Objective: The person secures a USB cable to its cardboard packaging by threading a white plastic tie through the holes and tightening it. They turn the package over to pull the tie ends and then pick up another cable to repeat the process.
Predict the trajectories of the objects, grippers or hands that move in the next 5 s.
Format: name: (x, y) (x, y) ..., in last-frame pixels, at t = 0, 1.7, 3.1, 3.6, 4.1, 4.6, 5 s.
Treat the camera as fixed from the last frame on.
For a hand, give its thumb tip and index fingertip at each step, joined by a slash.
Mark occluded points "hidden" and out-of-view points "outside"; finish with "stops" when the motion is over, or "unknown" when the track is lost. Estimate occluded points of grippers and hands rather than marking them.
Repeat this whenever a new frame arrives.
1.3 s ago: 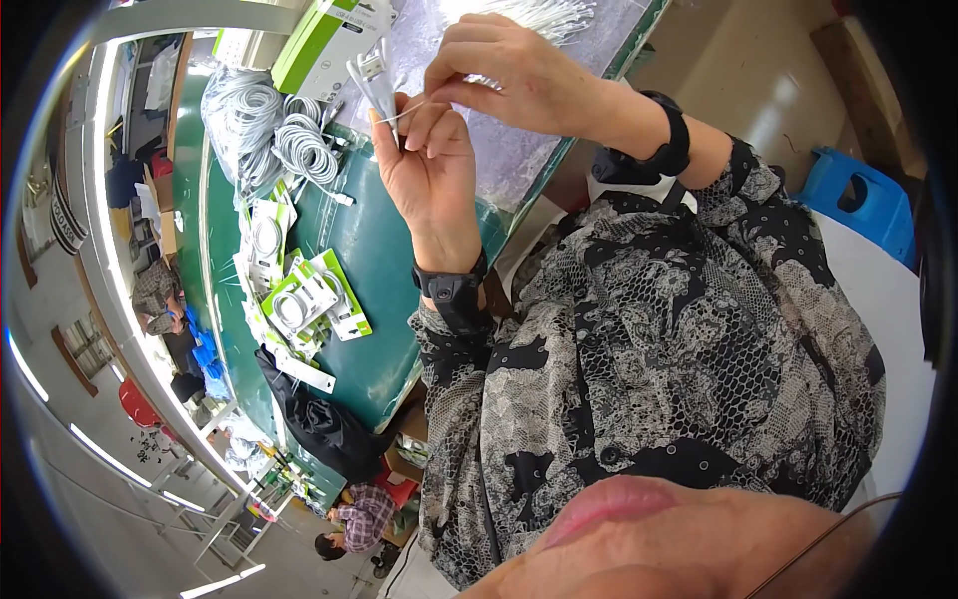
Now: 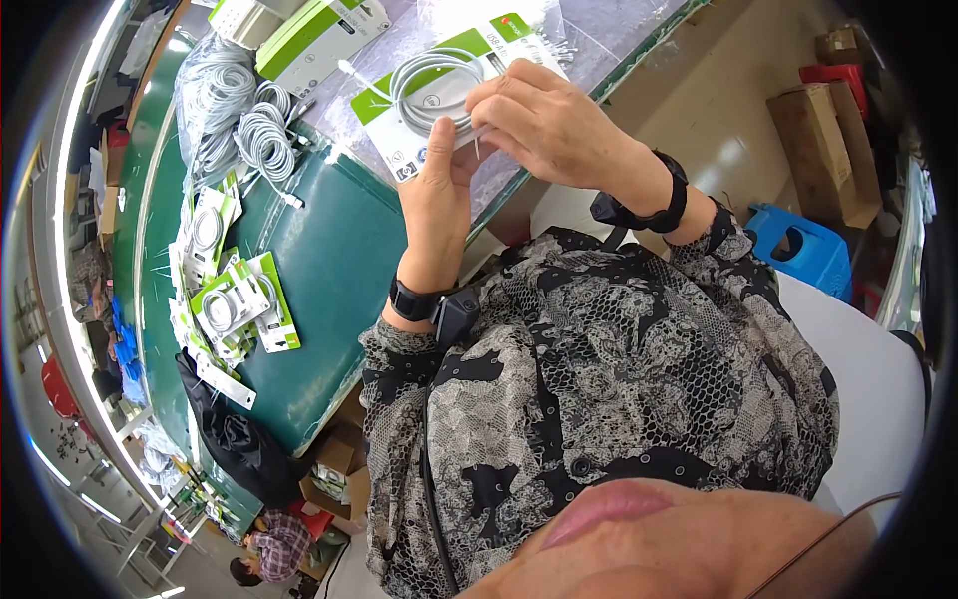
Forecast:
green and white packaging card: (442, 90) (533, 135) (505, 118) (485, 106) (469, 104) (550, 69) (556, 62)
coiled white USB cable: (439, 93) (637, 245) (545, 163) (523, 169) (487, 175) (564, 135) (565, 132)
left hand: (440, 125)/(438, 101) (491, 152)/(499, 132) (493, 149)/(457, 119) (488, 160)/(468, 137) (465, 156)/(456, 148) (553, 99)/(535, 97) (562, 88)/(534, 90)
right hand: (496, 129)/(476, 118) (511, 153)/(486, 128) (484, 171)/(472, 140) (479, 156)/(465, 142) (519, 133)/(514, 115) (569, 93)/(573, 81) (574, 103)/(590, 93)

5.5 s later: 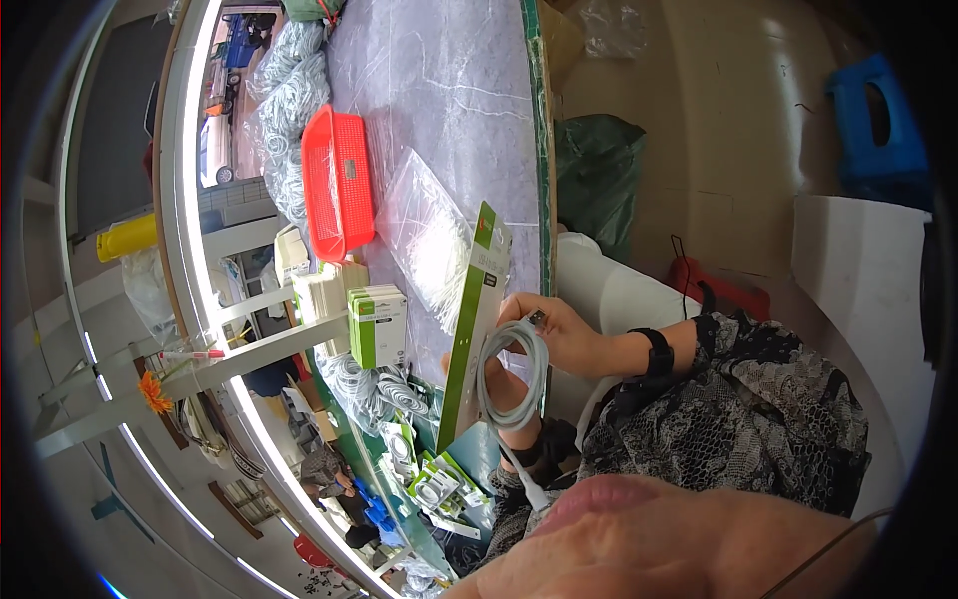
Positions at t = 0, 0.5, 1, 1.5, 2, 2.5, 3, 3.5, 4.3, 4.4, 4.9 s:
green and white packaging card: (473, 326) (502, 336) (535, 379) (542, 371) (441, 358) (451, 332) (459, 338) (444, 355) (435, 394) (435, 394) (444, 406)
coiled white USB cable: (512, 374) (545, 379) (601, 471) (578, 474) (462, 396) (433, 362) (458, 357) (443, 364) (441, 398) (440, 398) (457, 405)
white plastic tie: hidden hidden hidden hidden hidden (464, 387) (472, 381) (453, 380) (451, 425) (450, 425) (453, 418)
left hand: (483, 357)/(481, 351) (508, 363)/(486, 358) (511, 399)/(493, 406) (504, 406)/(488, 414) (456, 389)/(444, 379) (463, 373)/(460, 353) (476, 378)/(466, 355) (459, 386)/(439, 368) (459, 416)/(436, 402) (460, 416)/(435, 404) (471, 418)/(444, 415)
right hand: (505, 349)/(502, 335) (511, 354)/(499, 333) (516, 384)/(487, 375) (522, 359)/(499, 369) (503, 403)/(490, 390) (487, 376)/(469, 373) (498, 370)/(486, 364) (479, 390)/(465, 385) (477, 416)/(452, 429) (477, 416)/(451, 427) (479, 415)/(457, 423)

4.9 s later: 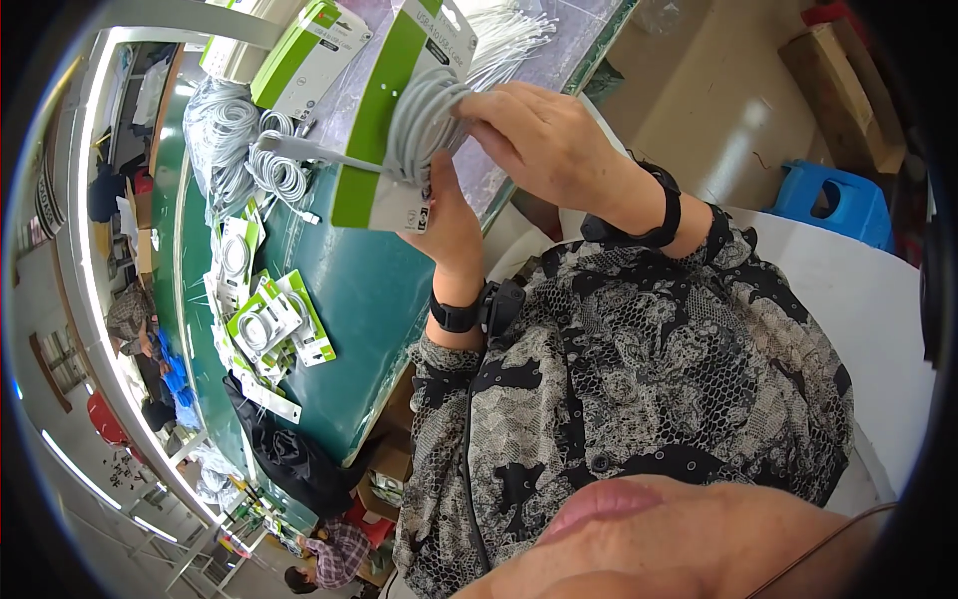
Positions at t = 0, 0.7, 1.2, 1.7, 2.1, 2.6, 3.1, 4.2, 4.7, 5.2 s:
green and white packaging card: (404, 120) (436, 131) (459, 107) (428, 112) (446, 117) (448, 114) (473, 127) (462, 138) (464, 146) (473, 148)
coiled white USB cable: (427, 124) (455, 135) (435, 124) (419, 123) (433, 132) (433, 130) (453, 138) (462, 141) (466, 146) (456, 147)
white plastic tie: (448, 111) (464, 132) (474, 145) (457, 131) (464, 141) (472, 152) (488, 161) (498, 167) (499, 174) (486, 176)
left hand: (435, 153)/(393, 137) (453, 161)/(427, 143) (441, 161)/(441, 133) (428, 151)/(423, 126) (443, 165)/(438, 134) (445, 163)/(437, 138) (458, 169)/(453, 147) (485, 186)/(454, 150) (489, 189)/(463, 155) (470, 179)/(451, 151)
right hand: (485, 127)/(462, 112) (478, 128)/(468, 123) (486, 126)/(470, 101) (520, 126)/(520, 103) (507, 141)/(475, 122) (522, 120)/(494, 112) (500, 154)/(480, 130) (518, 170)/(504, 158) (521, 171)/(504, 165) (539, 196)/(529, 180)

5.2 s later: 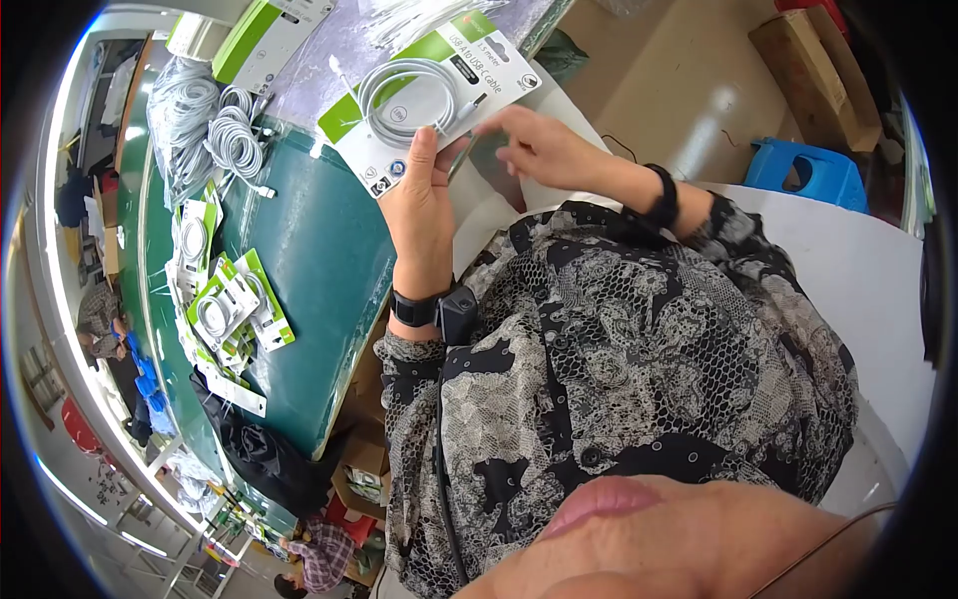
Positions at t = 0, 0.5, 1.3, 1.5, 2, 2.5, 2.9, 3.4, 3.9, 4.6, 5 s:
green and white packaging card: (427, 102) (439, 99) (474, 126) (447, 106) (434, 113) (456, 133) (440, 128) (436, 134) (416, 124) (404, 139) (368, 168)
coiled white USB cable: (409, 102) (414, 98) (475, 138) (455, 111) (457, 116) (484, 144) (468, 113) (457, 120) (432, 112) (421, 129) (371, 163)
white plastic tie: (440, 130) (449, 173) hidden hidden hidden hidden hidden hidden hidden hidden hidden
left hand: (422, 132)/(404, 108) (415, 134)/(403, 123) (415, 157)/(431, 129) (424, 143)/(440, 121) (420, 145)/(443, 147) (439, 151)/(451, 140) (442, 152)/(436, 131) (443, 155)/(416, 129) (420, 147)/(399, 123) (408, 171)/(400, 150) (361, 200)/(354, 182)
right hand: (497, 154)/(486, 139) (465, 170)/(452, 165) (504, 64)/(505, 86) (474, 67)/(497, 56) (469, 167)/(477, 149) (504, 188)/(511, 165) (495, 147)/(483, 135) (487, 130)/(457, 99) (472, 139)/(445, 106) (455, 141)/(454, 127) (444, 41)/(445, 37)

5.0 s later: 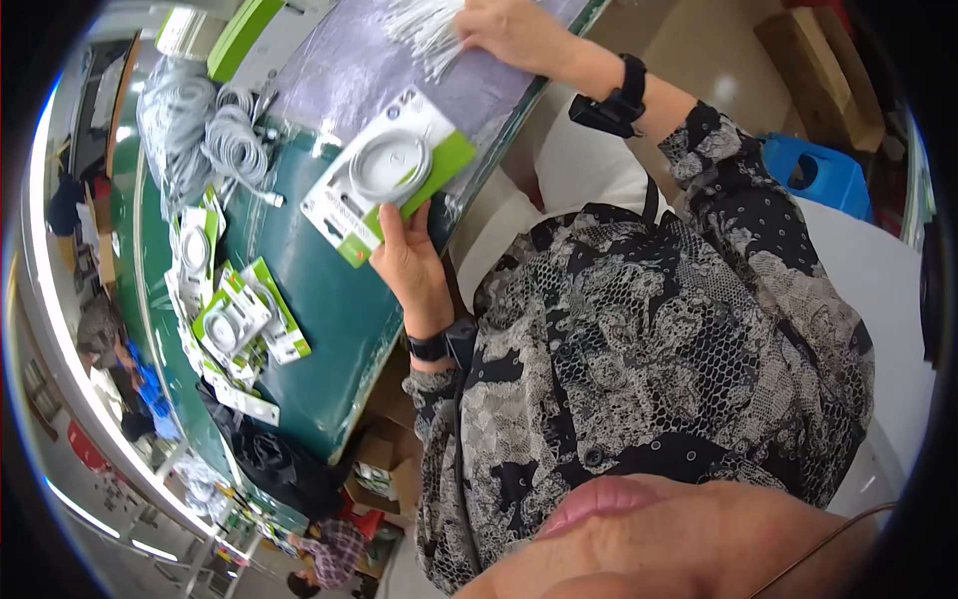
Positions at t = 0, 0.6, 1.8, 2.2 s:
green and white packaging card: (388, 172) (400, 130) (371, 117) (368, 118)
coiled white USB cable: (391, 166) (392, 123) hidden hidden
white plastic tie: hidden (462, 38) (430, 164) (425, 164)
left hand: (382, 207)/(372, 187) (382, 171)/(386, 153) (384, 167)/(397, 159) (384, 171)/(395, 161)
right hand: (470, 35)/(472, 31) (479, 28)/(474, 17) (468, 154)/(478, 146) (468, 150)/(476, 142)

